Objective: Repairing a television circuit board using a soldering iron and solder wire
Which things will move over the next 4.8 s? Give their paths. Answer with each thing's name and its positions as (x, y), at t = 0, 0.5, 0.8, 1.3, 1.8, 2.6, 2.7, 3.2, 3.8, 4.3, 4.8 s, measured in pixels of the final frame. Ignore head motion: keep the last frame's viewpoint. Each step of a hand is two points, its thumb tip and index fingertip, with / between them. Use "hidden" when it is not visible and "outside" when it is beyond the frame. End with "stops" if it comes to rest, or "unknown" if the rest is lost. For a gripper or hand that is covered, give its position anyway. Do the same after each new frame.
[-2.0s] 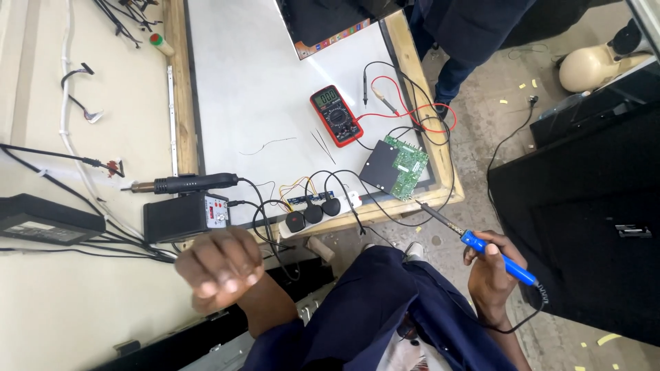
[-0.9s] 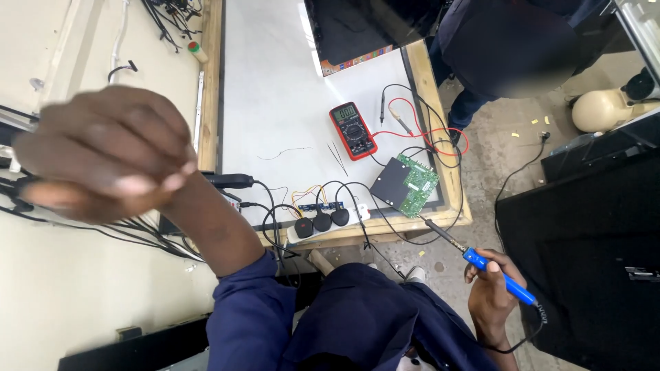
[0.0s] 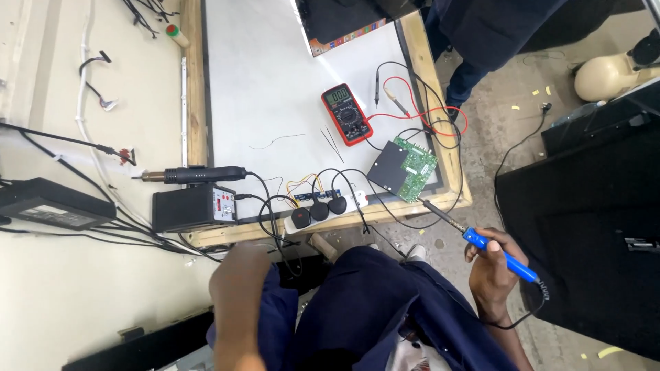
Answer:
blue-handled soldering iron: (475, 238) (490, 231) (486, 231) (481, 221) (469, 227) (466, 224) (466, 224) (467, 229) (468, 228) (472, 228) (473, 228)
left hand: (277, 341)/(266, 319) (346, 252)/(360, 270) (348, 254)/(362, 271) (354, 244)/(367, 263) (358, 242)/(370, 261) (322, 239)/(316, 249) (299, 227)/(296, 233) (292, 190)/(278, 198) (292, 186)/(288, 188) (299, 181)/(298, 182) (297, 177)/(300, 173)
right hand: (492, 244)/(479, 233) (511, 233)/(495, 222) (507, 233)/(491, 222) (496, 228)/(488, 216) (480, 235)/(475, 228) (479, 230)/(474, 228) (479, 229)/(473, 229) (482, 235)/(475, 233) (483, 235)/(477, 231) (486, 235)/(480, 230) (489, 234)/(482, 230)

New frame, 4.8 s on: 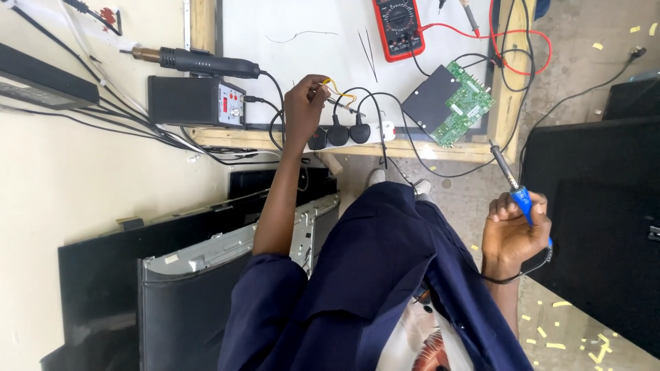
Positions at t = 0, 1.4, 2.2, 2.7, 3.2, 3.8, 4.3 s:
blue-handled soldering iron: (520, 196) (534, 204) stops
small blue circuit board with colored wires: (338, 105) (352, 106) (351, 101) (355, 104) (355, 108) (358, 99) (355, 99)
left hand: (324, 87)/(328, 81) (344, 100)/(335, 103) (338, 88)/(331, 100) (353, 101)/(337, 108) (353, 110)/(358, 101) (346, 103)/(341, 109) (345, 105)/(342, 104)
right hand: (536, 207)/(530, 201) (550, 217)/(544, 210) stops

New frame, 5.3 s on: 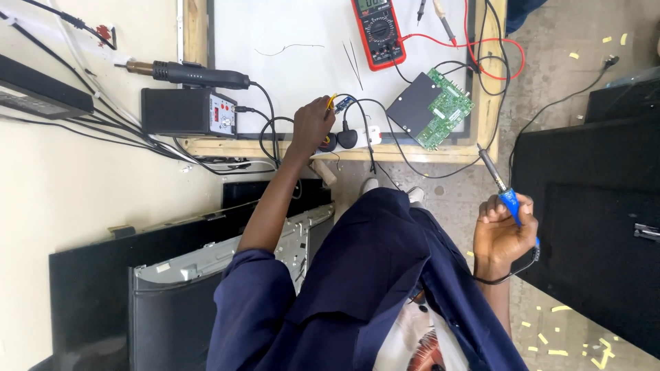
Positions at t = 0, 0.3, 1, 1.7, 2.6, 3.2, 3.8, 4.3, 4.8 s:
blue-handled soldering iron: (508, 198) (507, 197) (523, 183) (535, 178) (536, 169) (513, 188) (521, 183) (546, 179) (551, 167)
small blue circuit board with colored wires: (340, 105) (330, 97) (421, 176) (456, 201) (473, 200) (453, 212) (382, 177) (414, 184) (397, 190)
thin bent piece of solder wire: hidden hidden (367, 238) hidden (485, 224) (477, 225) (469, 226) (476, 224) (483, 221)
left hand: (331, 109)/(329, 106) (324, 96)/(324, 95) (409, 176)/(405, 170) (382, 174)/(383, 157) (444, 205)/(453, 193) (405, 183)/(416, 170) (409, 190)/(418, 194) (437, 195)/(435, 190) (439, 192)/(438, 190)
right hand: (523, 208)/(517, 202) (522, 208)/(516, 203) (482, 206)/(493, 197) (469, 190)/(501, 201) (470, 197)/(502, 196) (466, 213)/(489, 213) (467, 220)/(499, 210) (482, 213)/(518, 206) (492, 193)/(528, 203)

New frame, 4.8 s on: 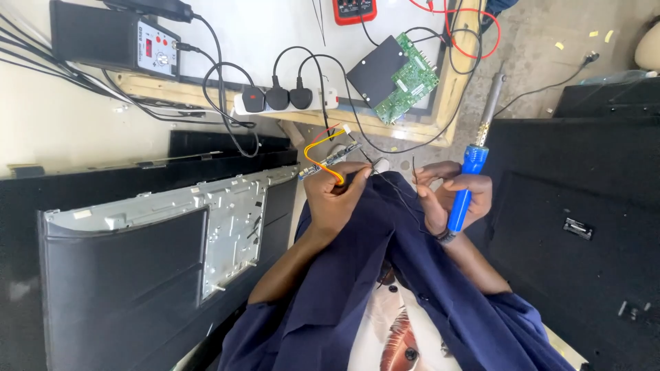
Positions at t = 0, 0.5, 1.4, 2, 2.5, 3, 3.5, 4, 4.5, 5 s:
blue-handled soldering iron: (474, 158) (472, 160) (446, 160) (414, 173) (399, 186) (412, 181) (404, 179) (399, 179) (417, 170) (413, 161)
small blue circuit board with colored wires: (328, 161) (344, 155) (340, 163) (305, 160) (311, 168) (319, 175) (327, 177) (324, 180) (334, 165) (335, 166)
thin bent piece of solder wire: (404, 204) (402, 198) (384, 195) (353, 195) (338, 202) (339, 205) (337, 206) (335, 209) (336, 205) (336, 204)
left hand: (371, 169)/(369, 166) (366, 168)/(368, 166) (341, 172)/(362, 154) (299, 165)/(313, 162) (316, 164)/(323, 167) (323, 171)/(327, 173) (324, 173)/(330, 175) (327, 167)/(331, 173) (336, 176)/(336, 175) (338, 174)/(336, 176)
right hand: (415, 176)/(448, 191) (407, 181)/(440, 188) (392, 179)/(418, 186) (364, 185)/(385, 195) (353, 192)/(373, 202) (360, 184)/(382, 198) (353, 184)/(375, 197) (347, 185)/(369, 198) (360, 172)/(384, 187) (348, 165)/(382, 178)

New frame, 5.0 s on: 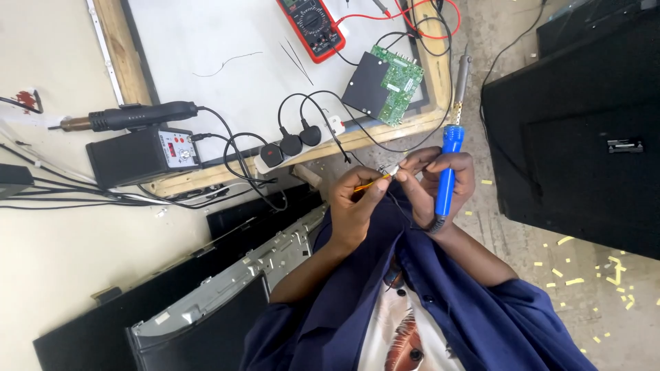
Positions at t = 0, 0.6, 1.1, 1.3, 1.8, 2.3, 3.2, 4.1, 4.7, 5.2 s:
blue-handled soldering iron: (453, 137) (466, 139) (470, 133) (469, 133) (479, 127) (473, 120) (437, 166) (445, 163) (430, 150) (431, 127)
small blue circuit board with colored wires: (383, 173) (387, 172) (391, 161) (389, 172) (391, 162) (394, 165) (377, 181) (364, 184) (369, 173) (343, 177)
thin bent piece of solder wire: (398, 206) (401, 207) (404, 204) (407, 207) (409, 200) (408, 197) hidden hidden hidden hidden
left hand: (389, 179)/(387, 182) (373, 167)/(384, 161) (384, 182)/(386, 160) (387, 186)/(384, 158) (377, 178)/(366, 152) (372, 168)/(375, 151) (370, 160)/(366, 157) (327, 143)/(315, 141) (322, 145)/(306, 137) (275, 149)/(262, 145)
right hand: (394, 167)/(430, 165) (404, 166)/(443, 167) (408, 162)/(443, 163) (408, 158)/(442, 159) (415, 153)/(445, 153) (414, 147)/(446, 146) (382, 173)/(400, 183) (392, 188)/(416, 191) (381, 173)/(405, 178) (375, 149)/(393, 160)

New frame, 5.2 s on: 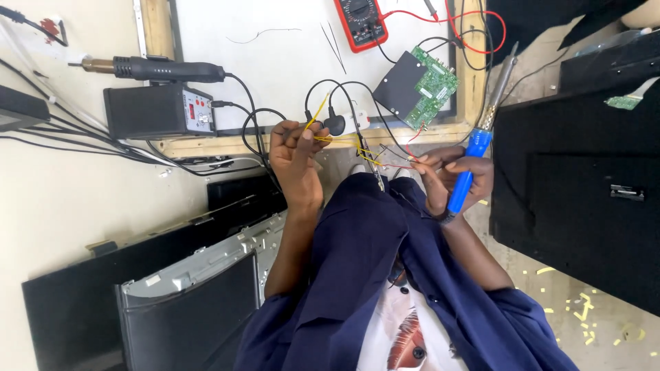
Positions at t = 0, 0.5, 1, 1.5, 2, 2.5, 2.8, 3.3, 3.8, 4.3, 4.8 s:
blue-handled soldering iron: (480, 140) (433, 139) (431, 138) (448, 132) (461, 135) (501, 146) (516, 155) (546, 165) (553, 166) (541, 157) (550, 152)
small blue circuit board with colored wires: (375, 173) (381, 179) (364, 167) (374, 150) (371, 142) (384, 131) (392, 113) (371, 72) (298, 17) (300, 31) (297, 31)
thin bent piece of solder wire: hidden hidden hidden hidden (400, 186) (411, 188) (436, 204) (450, 207) (460, 212) (455, 206) (455, 198)
left hand: (310, 131)/(296, 126) (364, 168)/(367, 161) (362, 152)/(369, 153) (361, 144)/(367, 137) (392, 162)/(393, 163) (378, 140)/(381, 141) (356, 102)/(357, 99) outside outside (290, 39)/(286, 42) (284, 38)/(278, 34)
right hand: (416, 151)/(432, 166) (388, 171)/(424, 165) (379, 176)/(410, 165) (399, 164)/(422, 154) (405, 148)/(430, 156) (432, 160)/(468, 170) (454, 165)/(485, 178) (491, 173)/(514, 185) (497, 174)/(522, 185) (488, 166)/(512, 178) (497, 156)/(520, 171)

